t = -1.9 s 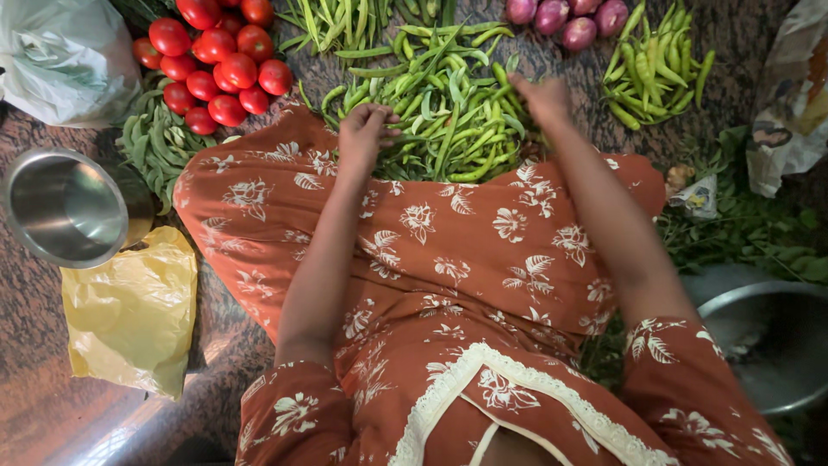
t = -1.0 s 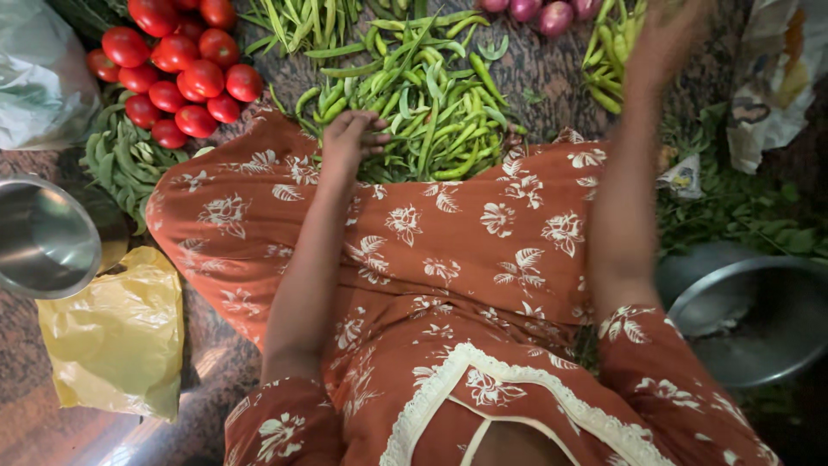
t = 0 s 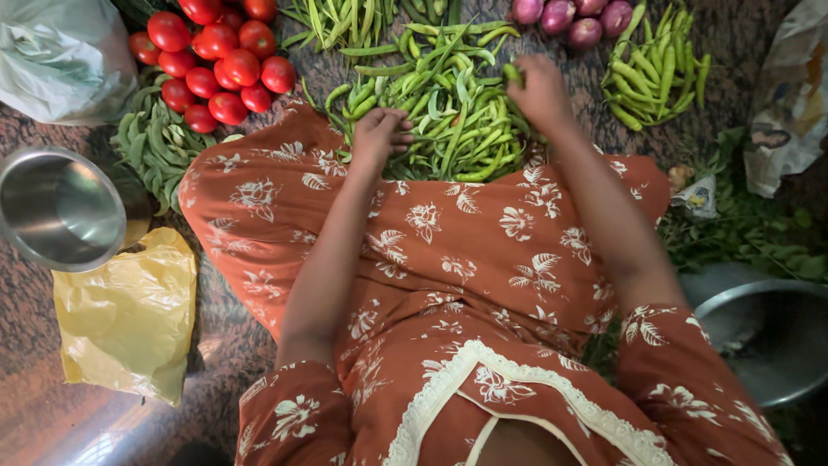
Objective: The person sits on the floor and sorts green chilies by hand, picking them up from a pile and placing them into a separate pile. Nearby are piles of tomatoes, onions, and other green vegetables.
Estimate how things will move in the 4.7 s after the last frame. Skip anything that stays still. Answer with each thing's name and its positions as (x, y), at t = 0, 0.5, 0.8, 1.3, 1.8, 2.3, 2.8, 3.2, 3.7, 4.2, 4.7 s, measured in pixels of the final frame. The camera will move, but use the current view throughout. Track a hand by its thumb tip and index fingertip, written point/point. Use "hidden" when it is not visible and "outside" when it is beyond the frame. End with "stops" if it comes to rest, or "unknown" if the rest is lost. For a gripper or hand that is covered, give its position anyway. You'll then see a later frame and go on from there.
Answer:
green chili: (512, 73) (683, 54) hidden hidden hidden hidden hidden hidden hidden hidden hidden
green chili: hidden hidden hidden (520, 94) (674, 49) (685, 27) hidden hidden hidden hidden hidden
light green chili: hidden hidden hidden hidden hidden hidden hidden hidden (528, 96) (548, 102) (683, 57)
left hand: (394, 113)/(402, 113) (392, 112)/(402, 112) (393, 111)/(401, 110) (394, 111)/(402, 109) (391, 113)/(399, 112) (394, 112)/(404, 113) (394, 113)/(402, 115) (393, 113)/(402, 114) (406, 116)/(402, 108) (440, 178)/(447, 106) (459, 171)/(445, 107)
right hand: (515, 77)/(521, 59) (680, 60)/(694, 45) (578, 57)/(581, 52) (535, 102)/(540, 69) (674, 52)/(686, 37) (685, 39)/(699, 29) (521, 102)/(525, 94) (496, 110)/(502, 98) (533, 68)/(532, 53) (547, 67)/(541, 60) (720, 35)/(736, 26)

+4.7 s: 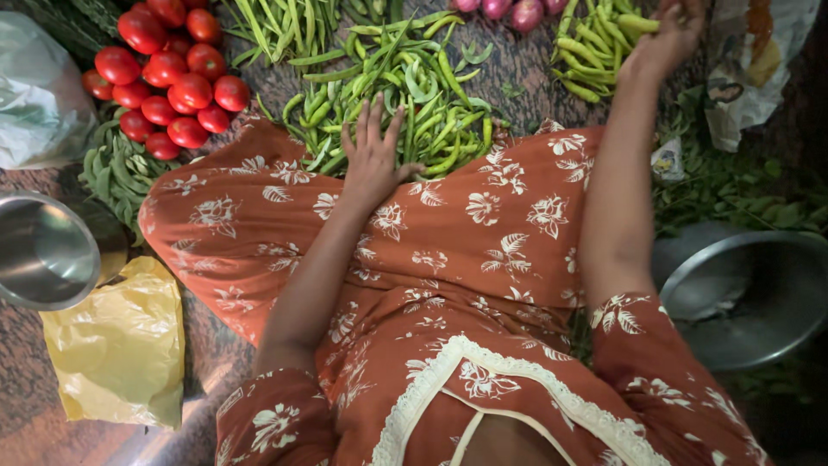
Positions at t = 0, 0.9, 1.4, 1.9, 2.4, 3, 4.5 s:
long pale green chili: (568, 16) (568, 16) (568, 16) (568, 16) (568, 16) outside (317, 207)
green chili: hidden (454, 39) (458, 77) (521, 39) hidden hidden hidden
left hand: (424, 170)/(399, 107) (408, 138)/(390, 109) (406, 131)/(384, 98) (403, 129)/(383, 95) (400, 131)/(383, 96) (405, 125)/(388, 92) (419, 149)/(432, 100)
right hand: outside (449, 55)/(460, 32) (469, 76)/(448, 72) (517, 42)/(525, 32) (626, 14)/(642, 4) outside (512, 127)/(521, 103)

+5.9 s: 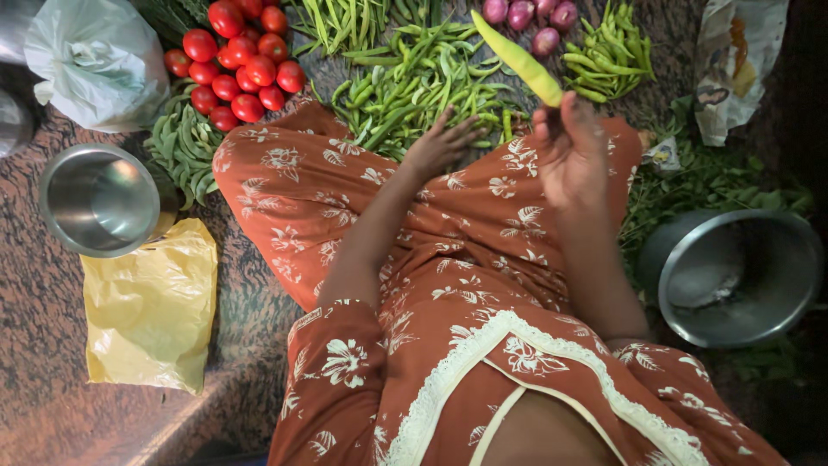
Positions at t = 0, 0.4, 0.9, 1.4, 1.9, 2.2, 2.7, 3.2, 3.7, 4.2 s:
long pale green chili: (519, 60) (554, 52) (534, 3) (575, 0) (615, 49) (614, 53) (614, 53) hidden hidden hidden
slender green chili: (507, 126) (507, 126) (507, 126) (507, 126) (507, 126) (507, 126) (497, 119) (531, 104) (488, 113) (517, 98)
left hand: (455, 156)/(479, 142) (437, 150)/(467, 138) (454, 174)/(475, 161) (458, 160)/(471, 147) (455, 140)/(467, 124) (447, 130)/(456, 118) (446, 128)/(451, 117) (435, 116)/(448, 95) (423, 105)/(432, 85) (423, 103)/(431, 85)
right hand: (576, 101)/(564, 101) (577, 104)/(567, 100) (562, 68)/(553, 62) (608, 40)/(609, 32) (631, 72)/(645, 61) (545, 94)/(552, 91) (496, 127)/(504, 107) (528, 82)/(530, 79) (458, 118)/(474, 120) (495, 107)/(515, 98)

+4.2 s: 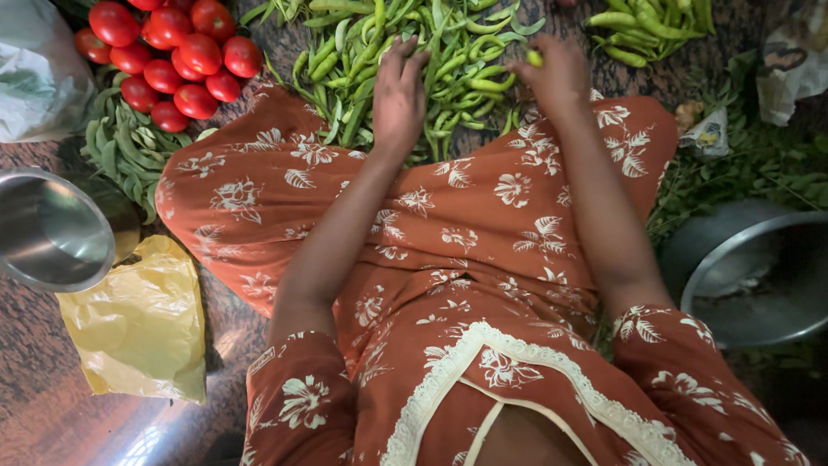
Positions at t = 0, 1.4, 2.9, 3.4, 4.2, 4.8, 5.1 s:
slender green chili: (534, 58) (597, 25) hidden hidden hidden hidden hidden
curved green chili: hidden hidden hidden hidden (448, 65) (551, 16) hidden
left hand: (414, 77)/(423, 52) (417, 85)/(433, 58) (421, 97)/(451, 77) (435, 99)/(448, 93) (450, 100)/(468, 70) (445, 99)/(482, 64) (427, 78)/(439, 56)
right hand: (506, 69)/(531, 53) (584, 3)/outside (482, 114)/(473, 97) unknown

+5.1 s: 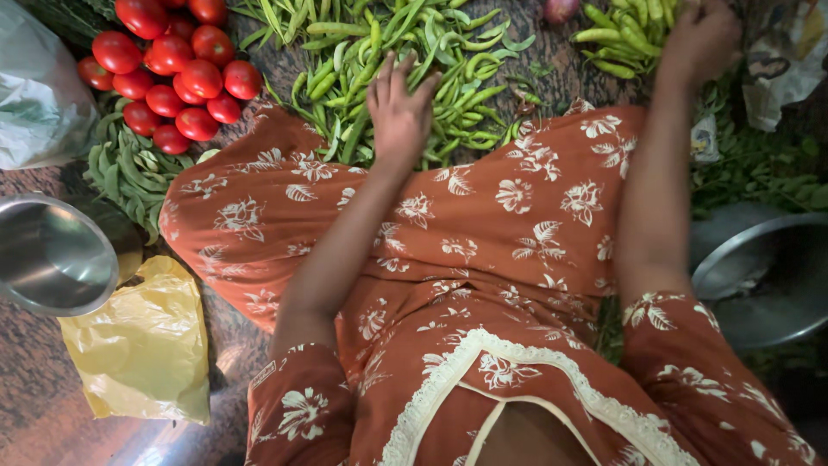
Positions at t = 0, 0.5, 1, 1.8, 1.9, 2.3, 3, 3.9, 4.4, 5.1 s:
green chili: hidden hidden (534, 12) (626, 24) (585, 33) hidden hidden hidden hidden hidden
left hand: (424, 97)/(435, 75) (427, 100)/(424, 81) (426, 101)/(427, 75) (422, 101)/(422, 79) (421, 103)/(421, 78) (415, 108)/(415, 74) stops
right hand: (690, 3)/(705, 4) (505, 63)/(498, 58) (547, 23)/(551, 10) (607, 3)/outside (557, 23)/(562, 18) (444, 105)/(437, 83) (462, 80)/(461, 75) (681, 21)/outside (555, 67)/(553, 42) (524, 83)/(515, 73)

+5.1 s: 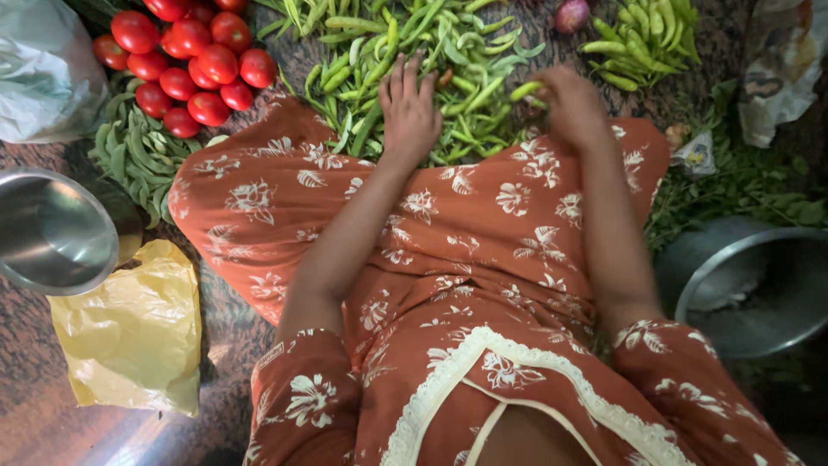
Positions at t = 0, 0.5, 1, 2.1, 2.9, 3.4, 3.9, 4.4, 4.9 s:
plump green chili: (525, 91) (549, 73) (580, 42) (520, 72) (522, 70) (523, 64) (608, 33) (682, 6) hidden
right hand: (539, 89)/(531, 79) (530, 82)/(542, 79) (574, 50)/(572, 32) (512, 85)/(526, 67) (510, 76)/(513, 91) (527, 59)/(514, 81) (726, 11)/(743, 2) (677, 14)/outside (545, 65)/(546, 59)

